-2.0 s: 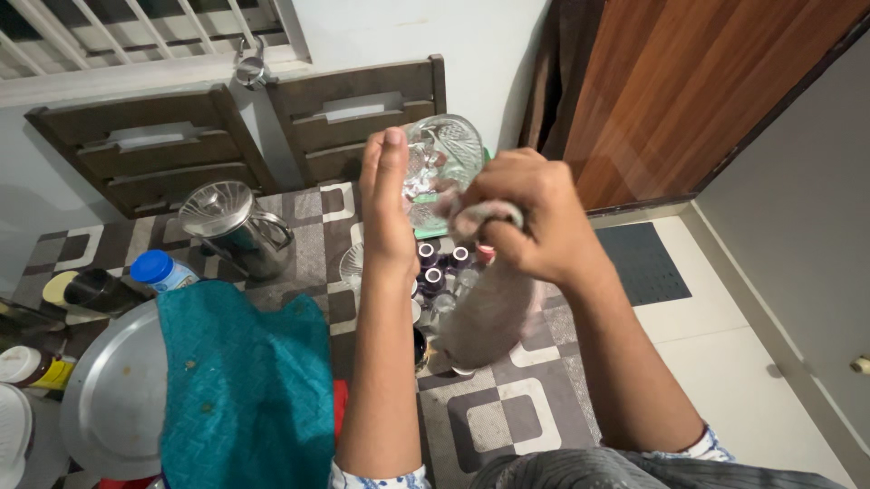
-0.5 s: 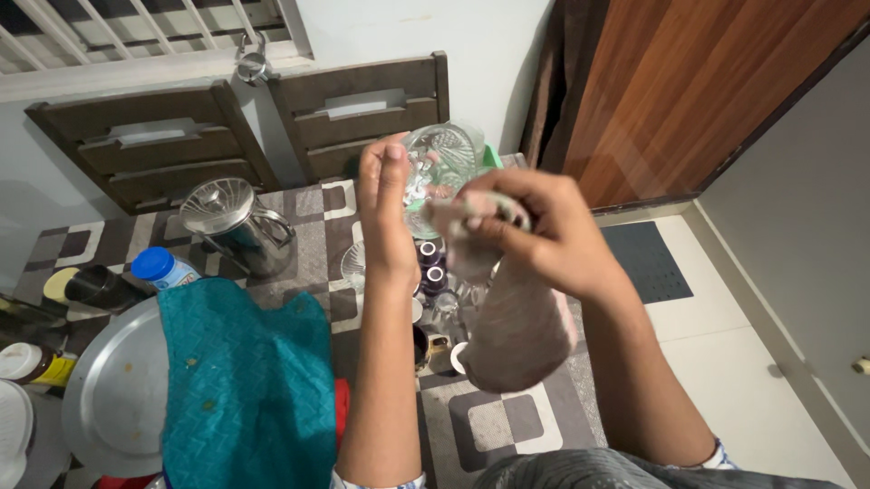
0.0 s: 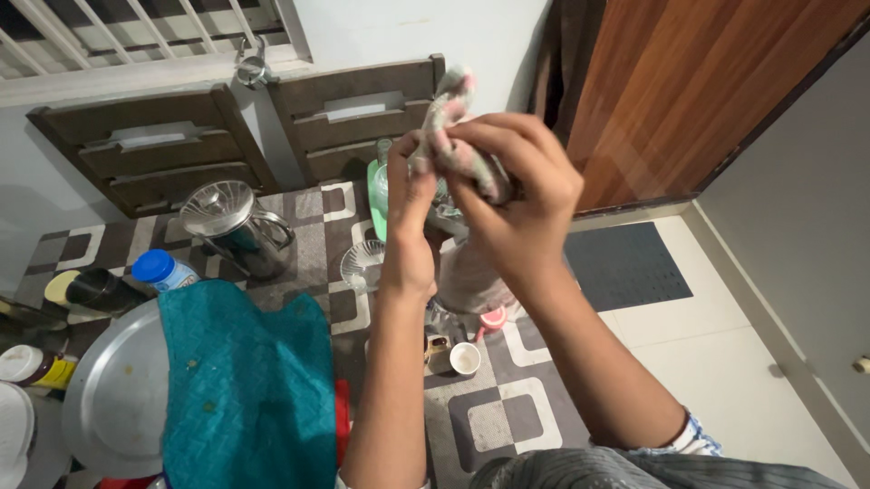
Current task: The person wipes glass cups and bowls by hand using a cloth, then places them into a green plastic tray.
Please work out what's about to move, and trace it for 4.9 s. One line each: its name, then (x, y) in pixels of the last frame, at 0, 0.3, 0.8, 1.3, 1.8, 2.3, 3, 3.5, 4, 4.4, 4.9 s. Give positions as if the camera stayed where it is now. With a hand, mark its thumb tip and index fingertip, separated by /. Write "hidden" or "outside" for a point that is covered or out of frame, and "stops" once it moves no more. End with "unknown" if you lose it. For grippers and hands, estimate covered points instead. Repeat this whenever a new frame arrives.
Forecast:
clear patterned glass bowl: (438, 190) (442, 156) (431, 162) (433, 173) (438, 182) (433, 179) (436, 193) (438, 180) (436, 202) (435, 214) (439, 227)
pink and green striped cloth: (469, 204) (469, 218) (455, 248) (500, 230) (457, 190) (461, 258) (456, 224) (481, 290) (487, 304) (498, 200) (463, 213)
left hand: (415, 166)/(432, 135) (424, 173)/(425, 121) (396, 162)/(409, 117) (390, 156)/(408, 125) (386, 159)/(437, 138) (385, 160)/(414, 135) (404, 166)/(437, 148) (413, 165)/(422, 141) (399, 179)/(419, 159) (384, 181)/(414, 156) (396, 185)/(438, 158)
right hand: (451, 165)/(460, 123) (437, 198)/(438, 144) (439, 248)/(427, 193) (500, 178)/(505, 146) (438, 195)/(447, 151) (483, 248)/(460, 248) (439, 208)/(435, 191) (439, 212)/(436, 188) (471, 250)/(451, 231) (510, 168)/(510, 149) (454, 219)/(453, 187)

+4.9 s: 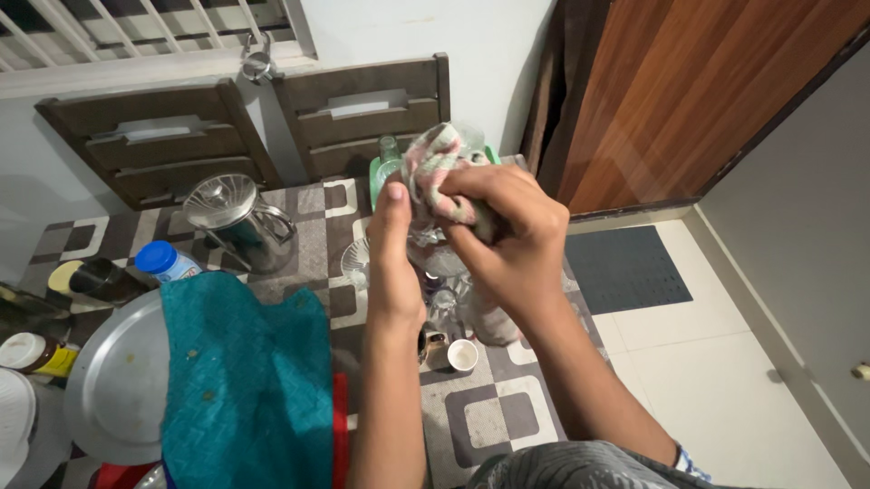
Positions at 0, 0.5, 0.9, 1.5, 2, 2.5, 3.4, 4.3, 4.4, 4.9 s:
clear patterned glass bowl: (436, 224) (445, 238) (457, 232) (455, 170) (454, 176) (444, 180) (439, 205) (433, 187) (432, 184) (443, 194)
pink and green striped cloth: (459, 211) (468, 220) (485, 223) (482, 228) (522, 200) (477, 220) (514, 294) (484, 299) (488, 298) (519, 159)
left hand: (394, 182)/(436, 156) (411, 206)/(430, 174) (432, 216)/(440, 175) (446, 181)/(444, 136) (420, 162)/(434, 127) (431, 185)/(441, 150) (412, 189)/(417, 155) (412, 185)/(412, 151) (406, 183)/(409, 148) (414, 188)/(420, 155)
right hand: (451, 216)/(450, 184) (466, 223)/(465, 191) (478, 215)/(484, 188) (463, 225)/(456, 179) (568, 138)/(571, 109) (445, 202)/(447, 175) (510, 229)/(486, 201) (473, 226)/(461, 196) (484, 230)/(468, 214) (547, 118)/(565, 102)

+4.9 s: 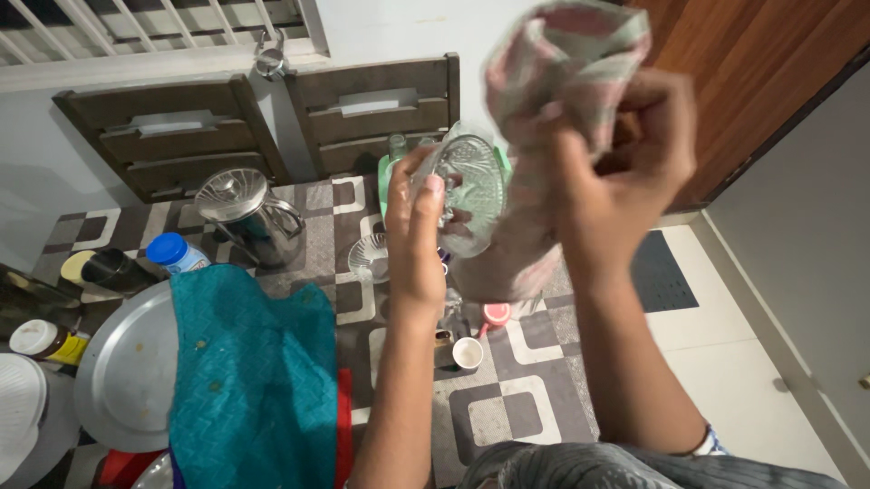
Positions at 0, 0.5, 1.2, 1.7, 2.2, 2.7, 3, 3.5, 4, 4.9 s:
clear patterned glass bowl: (459, 190) (444, 183) (447, 181) (450, 215) (465, 201) (461, 187) (458, 179) (453, 166) (447, 185) (437, 214)
pink and green striped cloth: (537, 156) (470, 230) (473, 298) (494, 274) (517, 226) (439, 178) (456, 178) (487, 258) (463, 175) (480, 231)
left hand: (432, 183)/(437, 152) (433, 175)/(437, 146) (406, 182)/(424, 148) (408, 175)/(418, 135) (431, 184)/(452, 209) (433, 197)/(444, 171) (450, 188)/(470, 173) (434, 182)/(460, 164) (454, 188)/(471, 176) (385, 203)/(423, 176)
right hand: (566, 117)/(585, 100) (449, 206)/(444, 183) (430, 274)/(424, 209) (483, 237)/(469, 202) (535, 151)/(544, 115) (461, 213)/(435, 174) (479, 171)/(445, 140) (519, 132)/(480, 123) (477, 164)/(454, 140) (514, 168)/(493, 179)

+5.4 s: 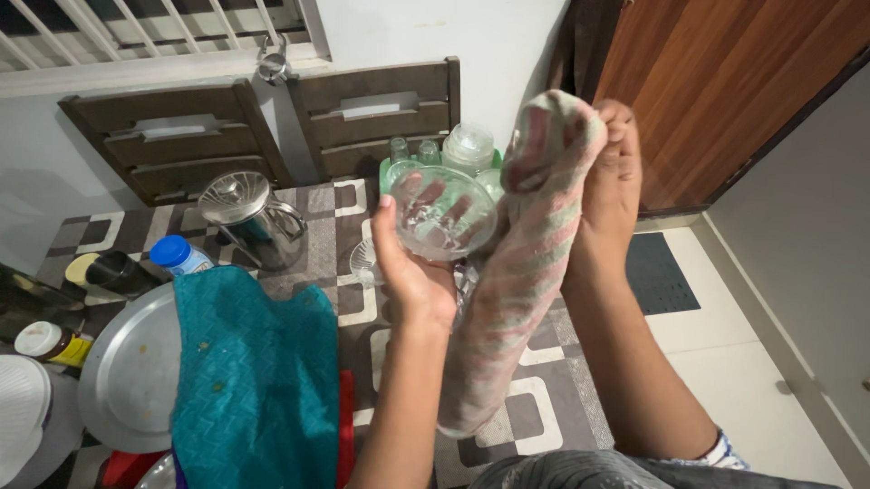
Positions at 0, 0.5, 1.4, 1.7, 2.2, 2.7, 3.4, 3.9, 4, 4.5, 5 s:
clear patterned glass bowl: (442, 213) (446, 194) (445, 204) (438, 179) (440, 187) (444, 182) (443, 175) (450, 192) (455, 190) (448, 184) (453, 188)
pink and green striped cloth: (523, 265) (458, 265) (464, 284) (466, 270) (458, 290) (469, 278) (470, 271) (513, 278) (496, 245) (483, 286) (497, 307)
left hand: (382, 204)/(416, 178) (411, 186)/(424, 164) (405, 181)/(424, 168) (436, 188)/(413, 144) (436, 180)/(434, 157) (438, 187)/(418, 150) (442, 170)/(434, 140) (428, 177)/(432, 149) (441, 177)/(442, 145) (458, 180)/(450, 153) (438, 179)/(444, 146)
right hand: (608, 131)/(578, 129) (442, 236)/(430, 221) (461, 297)/(433, 262) (458, 262)/(451, 233) (448, 275)/(423, 221) (453, 268)/(442, 222) (452, 269)/(437, 217) (522, 192)/(516, 132) (498, 180)/(505, 117) (462, 216)/(456, 179) (478, 232)/(470, 229)

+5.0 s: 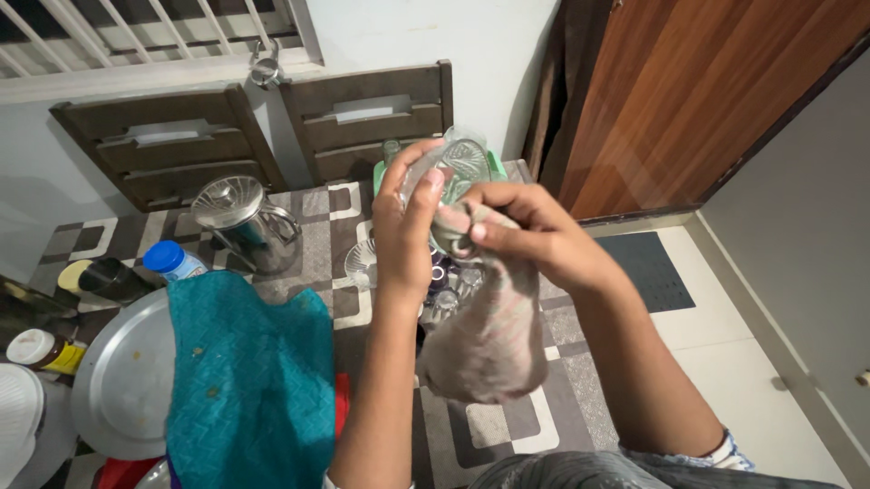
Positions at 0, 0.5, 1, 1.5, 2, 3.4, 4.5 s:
clear patterned glass bowl: (447, 187) (440, 210) (440, 180) (435, 194) (439, 216) (433, 203) (435, 185)
pink and green striped cloth: (492, 306) (463, 214) (468, 296) (491, 314) (469, 178) (457, 232) (461, 286)
left hand: (432, 178)/(438, 145) (424, 177)/(435, 145) (438, 175)/(439, 147) (419, 175)/(430, 144) (418, 177)/(435, 159) (401, 170)/(432, 147) (407, 178)/(420, 153)
right hand: (473, 231)/(464, 228) (454, 196)/(468, 169) (439, 223)/(432, 192) (473, 204)/(463, 196) (448, 182)/(452, 159) (433, 221)/(437, 179) (432, 238)/(425, 216)

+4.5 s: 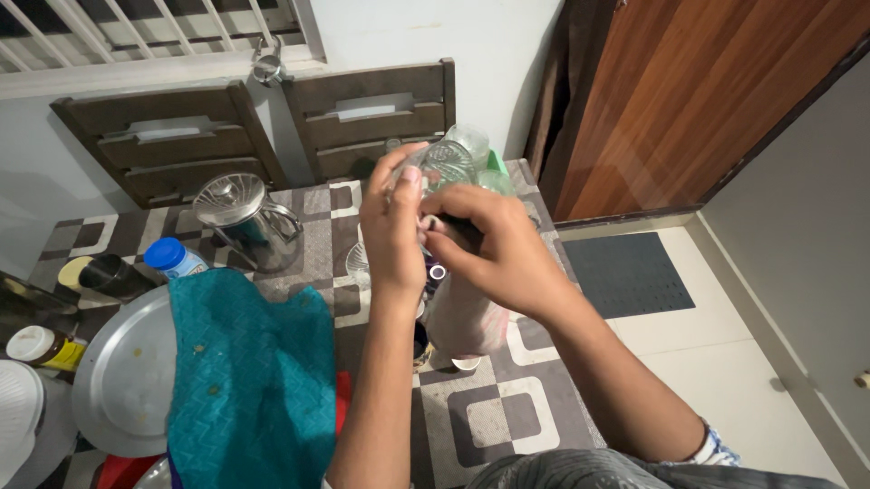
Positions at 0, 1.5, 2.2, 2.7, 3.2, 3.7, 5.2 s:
clear patterned glass bowl: (436, 183) (444, 186) (434, 181) (447, 212) (394, 180) (410, 166) (392, 203)
pink and green striped cloth: (462, 285) (465, 294) (456, 282) (489, 269) (535, 240) (519, 280) (561, 305)
left hand: (408, 176)/(421, 152) (434, 180)/(438, 157) (391, 168)/(408, 144) (424, 186)/(416, 172) (353, 185)/(343, 183) (425, 173)/(392, 186) (420, 223)/(399, 207)
right hand: (433, 237)/(426, 214) (437, 222)/(433, 203) (436, 270)/(420, 225) (499, 214)/(499, 183) (564, 193)/(567, 166) (538, 224)/(531, 199) (614, 240)/(615, 226)

